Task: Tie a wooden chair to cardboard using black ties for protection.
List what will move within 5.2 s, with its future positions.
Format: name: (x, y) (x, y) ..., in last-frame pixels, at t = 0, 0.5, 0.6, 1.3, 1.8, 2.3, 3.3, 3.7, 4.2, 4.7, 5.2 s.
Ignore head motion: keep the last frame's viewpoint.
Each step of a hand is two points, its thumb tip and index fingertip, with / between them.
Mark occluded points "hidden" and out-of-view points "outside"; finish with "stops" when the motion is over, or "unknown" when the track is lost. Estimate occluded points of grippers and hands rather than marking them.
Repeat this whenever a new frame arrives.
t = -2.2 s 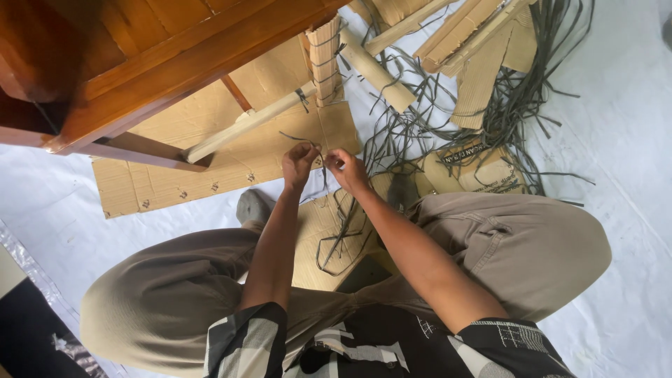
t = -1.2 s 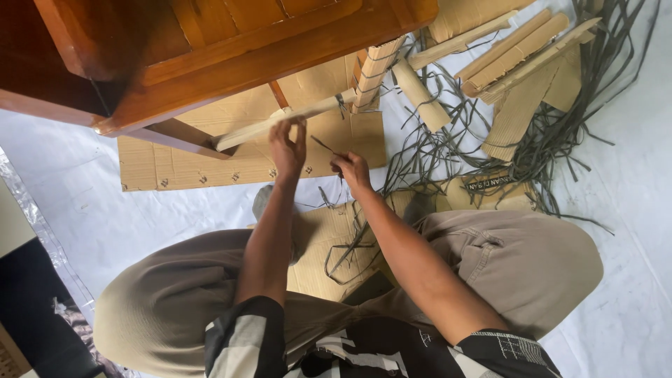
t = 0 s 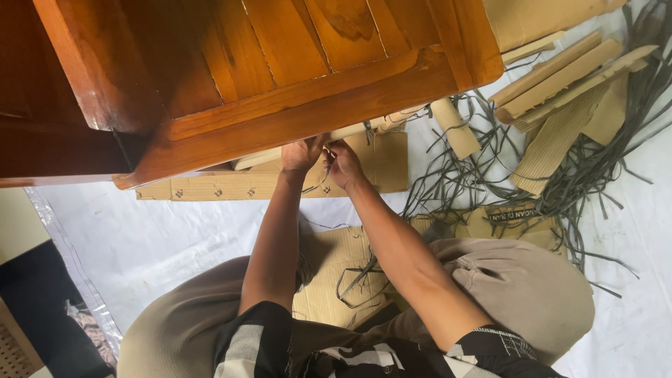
short black rubber tie: (328, 160) (332, 158) (331, 154) (323, 136) (322, 133) (323, 135) (325, 139) (326, 141) (325, 143) (327, 139) (329, 139)
left hand: (329, 132)/(315, 136) (316, 130)/(312, 134) (316, 130)/(312, 137) (323, 130)/(315, 140) (323, 135)/(319, 131) (322, 131)/(318, 133) (318, 129)/(319, 127) (329, 132)/(321, 132) (328, 138)/(330, 132) stops
right hand: (326, 141)/(330, 138) (330, 151)/(331, 149) (327, 154)/(329, 153) (325, 135)/(326, 139) (326, 122)/(327, 129) (345, 109)/(337, 117) (322, 146)/(325, 145) (327, 153)/(330, 148) (327, 156)/(325, 152) (331, 146)/(326, 147) (334, 142)/(336, 142)

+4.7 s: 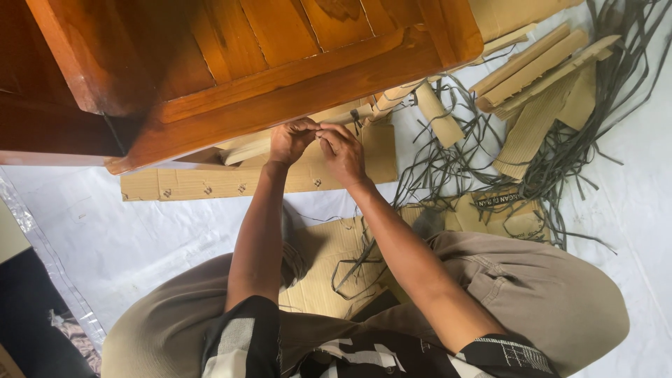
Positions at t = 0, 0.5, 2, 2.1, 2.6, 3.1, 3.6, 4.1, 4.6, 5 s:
left hand: (320, 135)/(322, 130) (317, 132)/(320, 129) (317, 132)/(319, 125) (317, 132)/(319, 126) (325, 137)/(320, 130) (317, 125)/(312, 123) (305, 120)/(301, 120) (304, 117)/(305, 119) (303, 119)/(302, 119) (312, 128)/(312, 126)

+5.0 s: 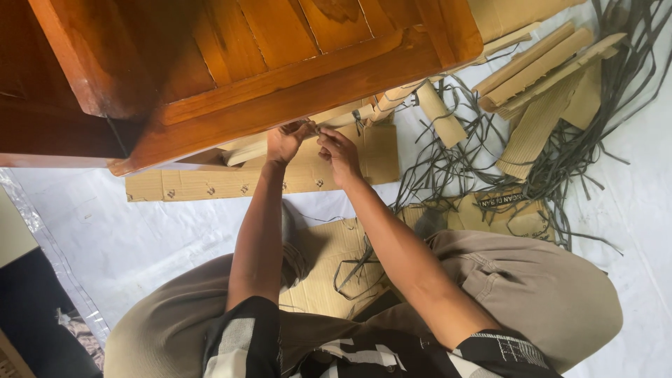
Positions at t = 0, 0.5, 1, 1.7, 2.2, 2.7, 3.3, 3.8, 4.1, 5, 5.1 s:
right hand: (321, 136)/(321, 130) (316, 133)/(317, 130) (318, 132)/(319, 130) (320, 129)/(316, 125) (318, 131)/(317, 126) (319, 132)/(319, 127) (315, 135)/(319, 131) (317, 139)/(320, 138) (318, 142)/(319, 141) (319, 145)/(322, 148) (320, 145)/(322, 147)

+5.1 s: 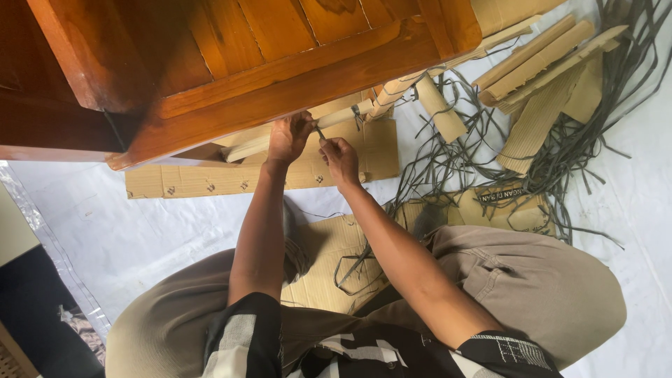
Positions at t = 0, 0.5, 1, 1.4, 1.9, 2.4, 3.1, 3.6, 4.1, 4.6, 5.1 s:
short black rubber tie: hidden hidden hidden hidden hidden hidden (446, 177) (390, 185) (364, 182) (352, 172) (344, 193)
left hand: (317, 127)/(314, 125) (314, 123)/(312, 122) (314, 123)/(312, 122) (308, 118)/(312, 116) (315, 149)/(310, 132) (372, 201)/(374, 199) (382, 208)/(384, 206) (391, 168)/(391, 166) (371, 175)/(370, 173) (353, 196)/(351, 191) (332, 214)/(331, 207)
right hand: (321, 141)/(323, 144) (321, 140)/(323, 143) (318, 148)/(321, 149) (318, 163)/(320, 162) (351, 185)/(352, 183) (399, 197)/(398, 196) (435, 190)/(441, 178) (396, 192)/(390, 185) (372, 207)/(367, 205) (350, 166)/(349, 162) (340, 170)/(342, 174)

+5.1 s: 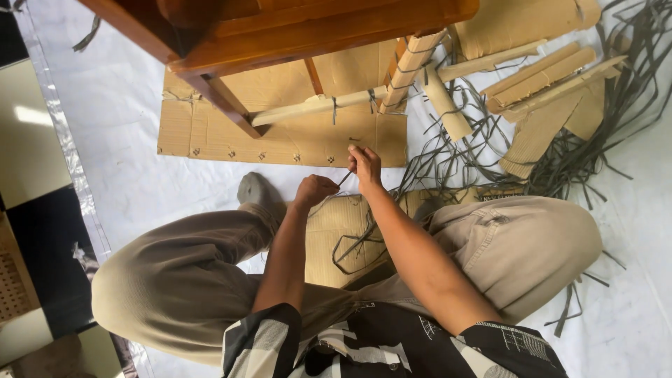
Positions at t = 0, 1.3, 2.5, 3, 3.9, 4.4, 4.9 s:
short black rubber tie: (350, 171) (316, 125) (307, 115) (306, 109) (306, 98) (302, 97) (304, 103)
left hand: (336, 192)/(336, 186) (301, 101)/(301, 96) (299, 88)/(295, 96) (302, 93)/(300, 96) (304, 100)/(303, 99) (302, 98)/(298, 101) (301, 99)/(300, 103)
right hand: (349, 145)/(350, 151) (315, 123)/(314, 126) (307, 111)/(305, 104) (306, 111)/(304, 114) (300, 80)/(301, 87) (317, 83)/(305, 97) (306, 114)/(312, 107)

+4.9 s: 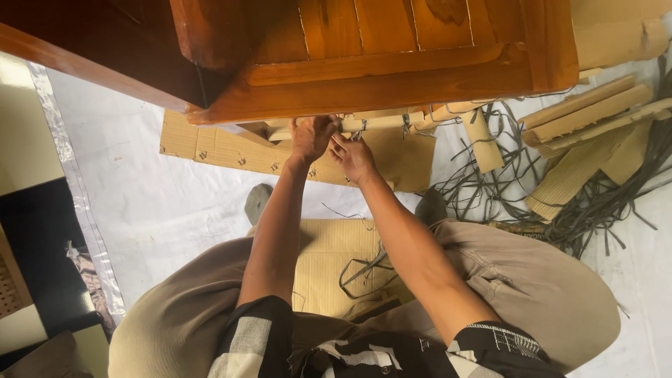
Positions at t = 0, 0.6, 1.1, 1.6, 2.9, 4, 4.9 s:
left hand: (336, 123)/(332, 125) (336, 120)/(335, 122) (340, 122)/(340, 122) (339, 126)/(342, 124) (337, 119)/(338, 117) (325, 105)/(324, 121) (334, 113)/(335, 122)
right hand: (338, 137)/(345, 129) (338, 141)/(336, 144) (337, 146)/(339, 149) (340, 132)/(343, 133) (342, 123)/(337, 125) (346, 133)/(343, 133) (345, 133)/(344, 131)

